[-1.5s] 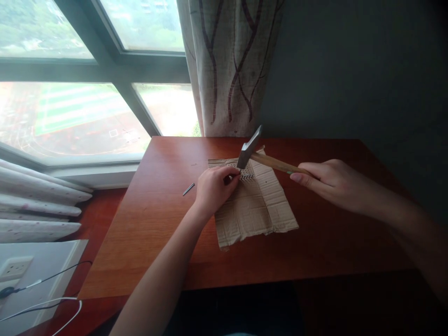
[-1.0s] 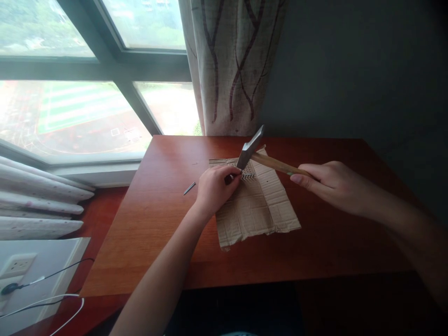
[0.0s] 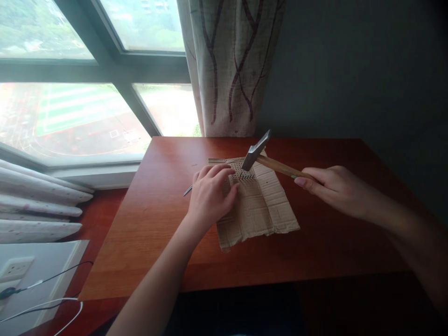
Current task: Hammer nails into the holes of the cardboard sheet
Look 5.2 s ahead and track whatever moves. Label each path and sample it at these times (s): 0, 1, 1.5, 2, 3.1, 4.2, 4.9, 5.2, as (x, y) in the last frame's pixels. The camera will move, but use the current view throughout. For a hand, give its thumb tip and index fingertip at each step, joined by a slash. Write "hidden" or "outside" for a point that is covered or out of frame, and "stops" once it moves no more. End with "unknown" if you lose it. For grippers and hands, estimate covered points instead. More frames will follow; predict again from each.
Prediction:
wooden-handled hammer: (279, 167) (276, 169) (274, 169) (270, 172) hidden (335, 148) stops
left hand: (236, 184)/(237, 174) (241, 194)/(240, 179) (241, 193)/(240, 179) (240, 193)/(239, 179) (240, 193)/(239, 178) (217, 174)/(219, 167) (192, 187)/(189, 188) (191, 188)/(191, 189)
right hand: (293, 179)/(317, 192) (289, 182)/(315, 195) (286, 182)/(311, 196) (284, 184)/(309, 196) unknown

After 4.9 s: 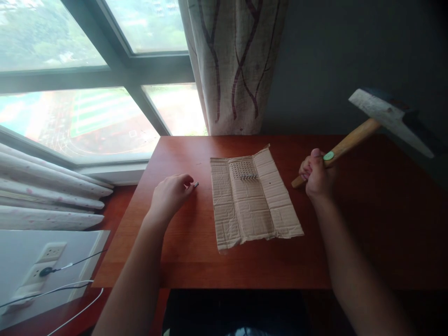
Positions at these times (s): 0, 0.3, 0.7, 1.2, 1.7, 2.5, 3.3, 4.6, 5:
metal nail: (194, 186) (195, 185) (197, 185) (198, 185) (197, 184) (233, 170) (237, 174) stops
left hand: (195, 186)/(193, 187) (194, 186)/(194, 188) (197, 185)/(195, 188) (196, 186)/(197, 188) (195, 183)/(197, 185) (232, 171)/(232, 170) (235, 174)/(236, 173) (237, 175)/(238, 176) (237, 175)/(238, 176)

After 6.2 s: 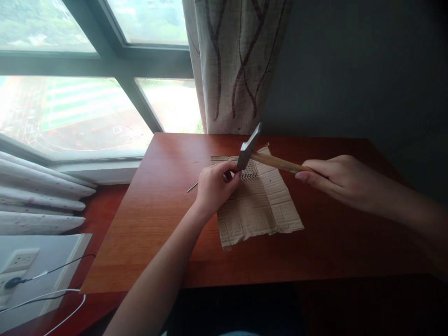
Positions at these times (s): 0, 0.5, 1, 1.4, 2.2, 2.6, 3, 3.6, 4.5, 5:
wooden-handled hammer: (276, 162) (277, 162) (284, 160) (291, 162) (285, 164) (285, 167) (276, 172) (276, 170) (278, 169) (274, 173)
left hand: (237, 173)/(240, 173) (238, 173)/(240, 173) (238, 174)/(239, 173) (234, 184)/(238, 182) (246, 203)/(248, 190) stops
right hand: (296, 174)/(316, 188) (298, 175)/(319, 188) (300, 174)/(323, 188) (305, 176)/(331, 190) (298, 179)/(323, 192) (300, 183)/(325, 196) (293, 185)/(317, 198) (291, 183)/(313, 197) (293, 183)/(314, 197) (288, 186)/(311, 198)

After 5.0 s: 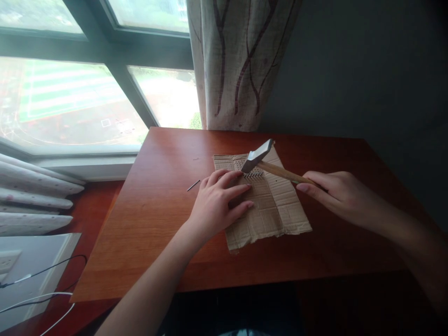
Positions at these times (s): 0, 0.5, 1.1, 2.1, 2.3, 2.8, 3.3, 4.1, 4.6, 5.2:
wooden-handled hammer: (280, 172) (344, 143) (359, 150) (353, 147) (352, 148) (353, 147) (348, 147) (349, 148) (345, 148) (344, 148)
metal nail: (193, 186) (193, 186) hidden (200, 183) (199, 181) (236, 165) (241, 169) (244, 172) stops
left hand: (251, 203)/(251, 188) (249, 199)/(249, 184) (211, 169)/(211, 164) (198, 184)/(196, 189) (197, 182)/(197, 184) (235, 171)/(231, 168) (237, 171)/(236, 171) (240, 173)/(242, 171) stops
right hand: (296, 185)/(318, 198) (322, 158)/(332, 175) (327, 149)/(322, 169) (325, 151)/(319, 173) (323, 152)/(317, 173) (322, 152)/(318, 172) (319, 153)/(315, 172) stops

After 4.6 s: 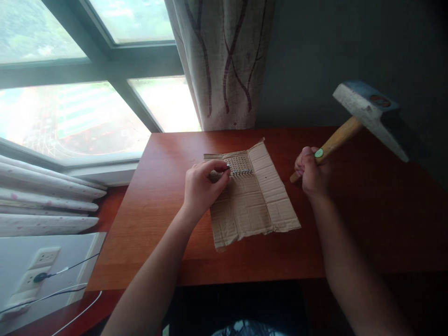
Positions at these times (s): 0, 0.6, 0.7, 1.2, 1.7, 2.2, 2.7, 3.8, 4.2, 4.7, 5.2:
wooden-handled hammer: (337, 139) (335, 140) (335, 140) (331, 141) (279, 157) (269, 156) (265, 159) (269, 158) (269, 158) (266, 160) (269, 158)
left hand: (227, 172)/(228, 170) (228, 172)/(228, 171) (228, 172)/(229, 172) (229, 173)/(229, 172) (229, 173)/(231, 172) (229, 173)/(231, 172) (229, 173)/(231, 172) (229, 173)/(230, 172) (228, 173)/(230, 173) (228, 173)/(230, 173) (234, 195)/(236, 184)
right hand: (307, 148)/(307, 169) (306, 148)/(307, 168) (305, 148)/(307, 169) (302, 149)/(305, 170) (285, 170)/(302, 179) (283, 172)/(311, 183) (280, 172)/(308, 184) (283, 173)/(310, 184) (284, 174)/(310, 184) (281, 175)/(306, 186) (284, 174)/(310, 185)

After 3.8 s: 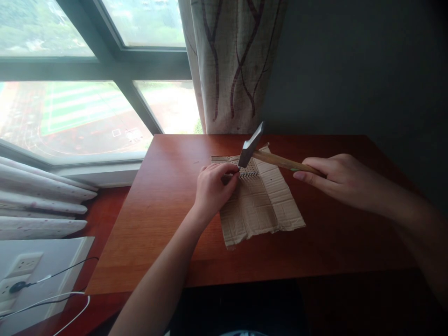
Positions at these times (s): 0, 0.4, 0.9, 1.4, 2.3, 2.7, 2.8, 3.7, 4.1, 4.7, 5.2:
wooden-handled hammer: (277, 161) (276, 161) (274, 162) (277, 161) (276, 161) (274, 164) (277, 161) (270, 166) (276, 160) (319, 162) (299, 173)
left hand: (236, 174)/(238, 173) (236, 174)/(237, 174) (235, 174)/(237, 174) (242, 195)/(243, 185) (245, 198)/(244, 184) (245, 198)/(244, 184) (245, 198)/(244, 184) (244, 198)/(244, 184) (245, 199)/(244, 184) (213, 172)/(217, 170) (209, 170)/(212, 169)
right hand: (291, 175)/(314, 185) (292, 175)/(314, 185) (289, 176)/(310, 187) (292, 175)/(314, 186) (290, 177)/(314, 188) (289, 178)/(311, 189) (289, 176)/(312, 187) (283, 180)/(303, 190) (291, 175)/(313, 186) (320, 172)/(314, 178) (300, 186)/(301, 177)

